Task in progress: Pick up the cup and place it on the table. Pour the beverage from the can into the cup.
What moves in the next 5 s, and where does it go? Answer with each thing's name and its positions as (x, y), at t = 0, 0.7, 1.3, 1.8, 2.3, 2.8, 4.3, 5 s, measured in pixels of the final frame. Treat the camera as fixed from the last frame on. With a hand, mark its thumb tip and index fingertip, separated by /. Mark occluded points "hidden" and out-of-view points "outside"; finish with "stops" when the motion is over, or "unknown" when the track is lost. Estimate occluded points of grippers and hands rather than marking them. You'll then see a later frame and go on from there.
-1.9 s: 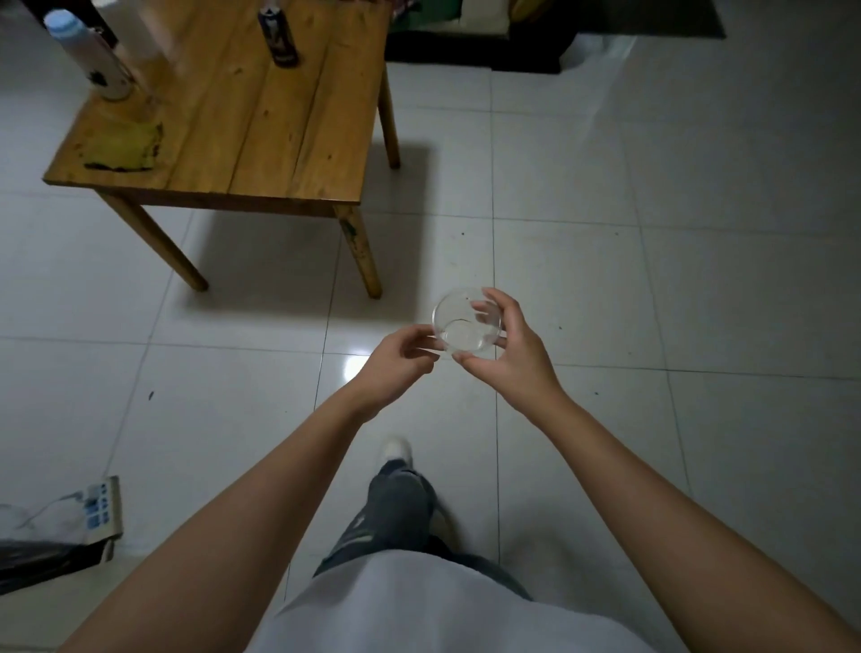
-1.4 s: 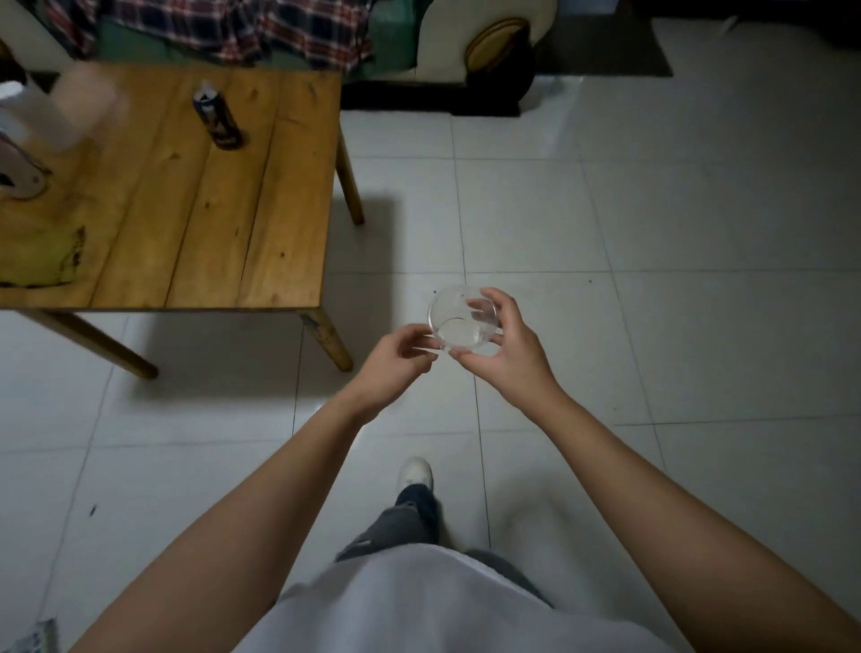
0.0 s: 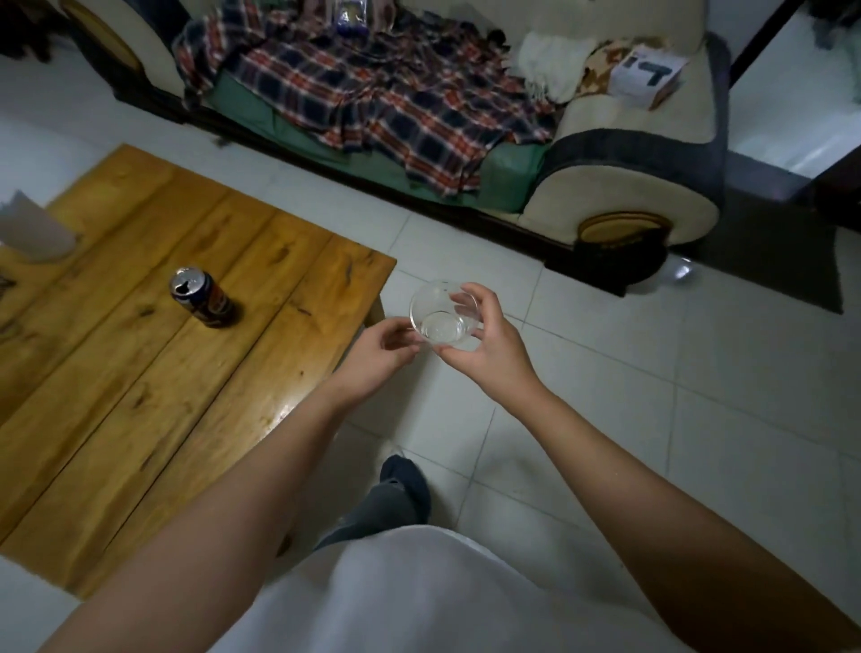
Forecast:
clear plastic cup: (443, 316) (263, 233) (165, 299) (163, 343) (175, 371) (175, 368) (165, 366) (91, 275)
blue beverage can: (203, 298) (203, 298) (203, 298) (203, 298) (203, 298) (203, 298) (195, 285) (132, 173)
left hand: (415, 352)/(422, 326) (257, 285)/(258, 253) (201, 341)/(173, 322) (183, 359)/(143, 348) (192, 384)/(154, 375) (196, 380)/(152, 372) (193, 357)/(144, 364) (131, 273)/(55, 264)
right hand: (429, 347)/(458, 286) (262, 262)/(259, 208) (188, 319)/(140, 282) (182, 357)/(143, 327) (209, 369)/(153, 349) (217, 356)/(173, 330) (194, 306)/(182, 267) (143, 213)/(95, 145)

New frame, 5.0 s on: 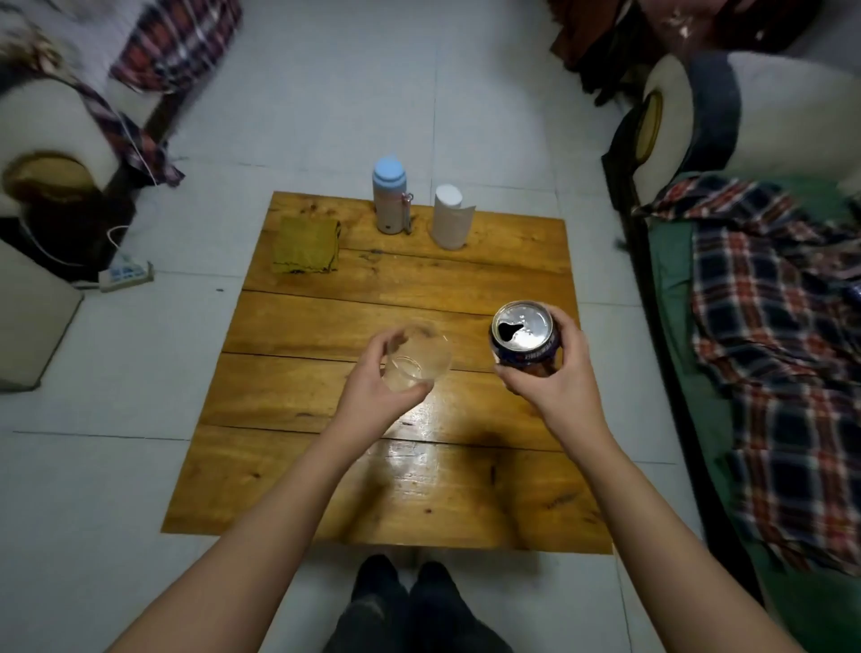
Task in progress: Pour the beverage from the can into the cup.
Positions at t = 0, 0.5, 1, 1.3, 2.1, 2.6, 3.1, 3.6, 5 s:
clear plastic cup: (414, 358) (434, 347) (438, 343) (441, 344) (446, 349) (449, 347) (449, 349) (450, 352) (454, 361)
blue beverage can: (526, 341) (532, 305) (527, 295) (529, 297) (532, 303) (536, 300) (540, 301) (542, 305) (540, 312)
left hand: (433, 383)/(410, 331) (456, 373)/(431, 307) (459, 366)/(439, 300) (463, 369)/(443, 307) (468, 373)/(448, 309) (469, 371)/(445, 309) (471, 375)/(447, 310) (471, 380)/(449, 313) (471, 389)/(453, 328)
right hand: (493, 371)/(533, 306) (509, 339)/(535, 255) (519, 332)/(525, 245) (523, 335)/(524, 251) (525, 341)/(522, 257) (521, 335)/(517, 255) (522, 338)/(514, 258) (522, 338)/(513, 263) (523, 348)/(507, 278)

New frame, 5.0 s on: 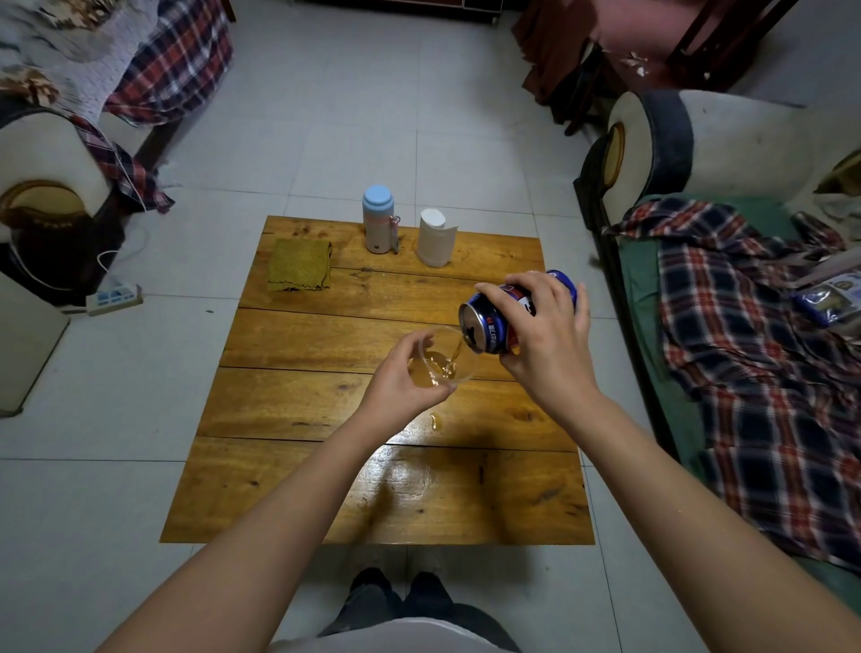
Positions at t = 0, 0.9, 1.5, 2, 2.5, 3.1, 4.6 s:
clear plastic cup: (443, 359) (442, 358) (443, 359) (430, 351) (406, 350) (398, 362) (405, 379)
blue beverage can: (515, 312) (513, 312) (512, 315) (507, 325) (494, 346) (487, 363) (491, 356)
left hand: (458, 384)/(442, 330) (459, 383)/(442, 332) (461, 386)/(442, 333) (449, 378)/(425, 330) (426, 376)/(400, 335) (413, 387)/(390, 354) (404, 409)/(397, 383)
right hand: (503, 345)/(486, 284) (504, 346)/(483, 286) (504, 352)/(481, 290) (498, 356)/(491, 287) (485, 376)/(492, 312) (467, 384)/(494, 336) (468, 376)/(501, 326)

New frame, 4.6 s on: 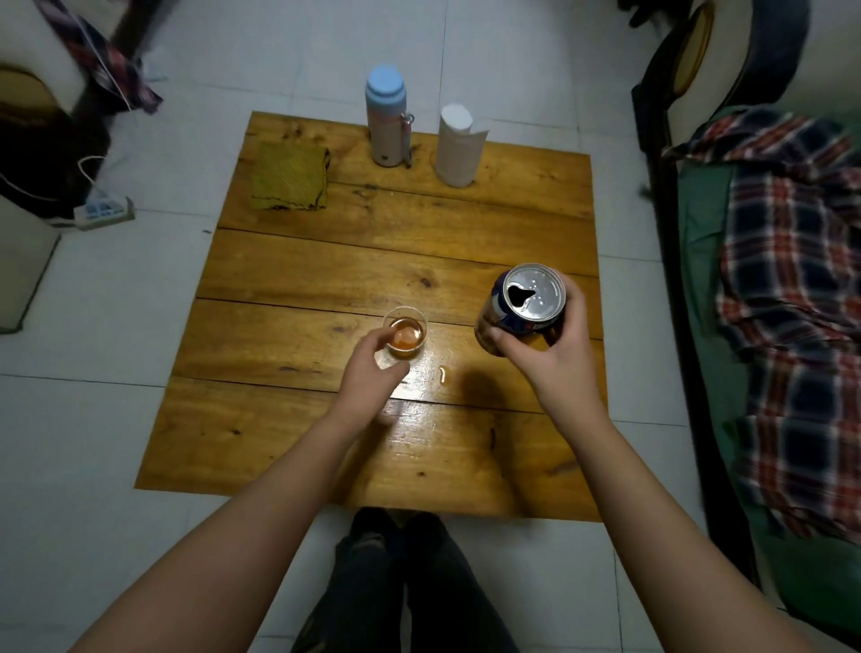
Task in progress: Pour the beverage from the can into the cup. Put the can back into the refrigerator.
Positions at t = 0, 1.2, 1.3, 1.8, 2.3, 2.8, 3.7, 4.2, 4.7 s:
clear plastic cup: (404, 333) hidden hidden outside hidden hidden hidden hidden hidden
blue beverage can: (521, 310) (238, 405) (151, 454) outside outside hidden hidden hidden hidden
left hand: (405, 366)/(398, 332) (243, 469)/(247, 426) (180, 514)/(190, 464) outside outside outside unknown
right hand: (488, 335)/(539, 269) (223, 463)/(225, 340) (140, 518)/(126, 390) outside outside unknown

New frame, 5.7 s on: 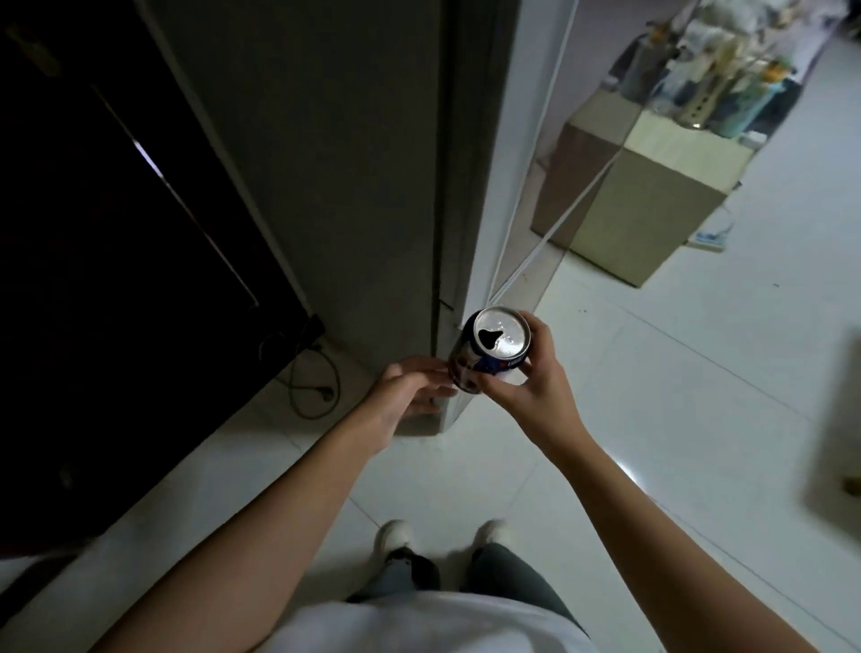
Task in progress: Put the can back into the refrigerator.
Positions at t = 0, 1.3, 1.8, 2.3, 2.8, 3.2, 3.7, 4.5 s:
blue beverage can: (490, 349) (629, 179) (619, 201) (626, 253) (636, 268) (677, 278) outside outside
dark red upper refrigerator door: (579, 114) (579, 114) outside (613, 1) (612, 4) (631, 7) (728, 44) (783, 73)
left hand: (440, 381)/(455, 369) (530, 233)/(543, 216) (496, 201)/(468, 196) (492, 187)/(475, 200) (490, 185)/(471, 203) (527, 202)/(505, 218) (749, 268)/(705, 262) (785, 301)/(787, 206)
right hand: (472, 375)/(502, 315) (600, 215)/(668, 116) (591, 234)/(658, 142) (599, 277)/(668, 204) (607, 287)/(681, 222) (647, 300)/(719, 228) outside outside

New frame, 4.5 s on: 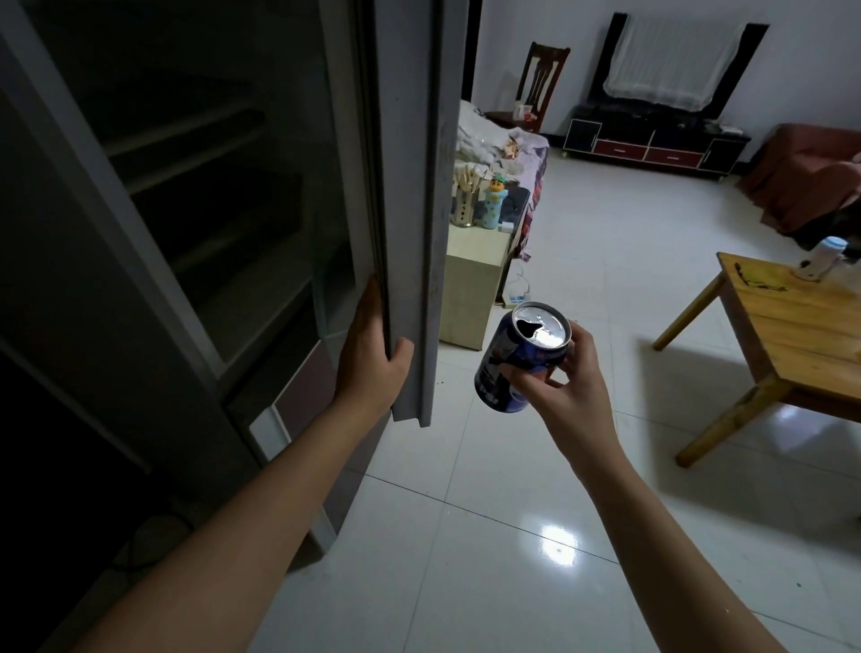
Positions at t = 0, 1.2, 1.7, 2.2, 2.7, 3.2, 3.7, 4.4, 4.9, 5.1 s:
blue beverage can: (522, 357) (660, 354) (668, 337) (657, 331) (576, 294) (504, 257) (487, 254) (481, 271) stops
dark red upper refrigerator door: (397, 195) (490, 171) (492, 159) (485, 156) (495, 151) stops
left hand: (405, 330)/(374, 272) (572, 288)/(567, 232) (588, 274)/(585, 222) (579, 267)/(579, 219) (472, 280)/(475, 245) (439, 290)/(441, 262) (438, 281)/(436, 278) stops
right hand: (506, 374)/(541, 318) (640, 366)/(685, 323) (649, 351)/(692, 308) (638, 341)/(678, 301) (564, 308)/(593, 265) (486, 264)/(527, 235) (468, 261)/(501, 234) (466, 275)/(498, 253) stops

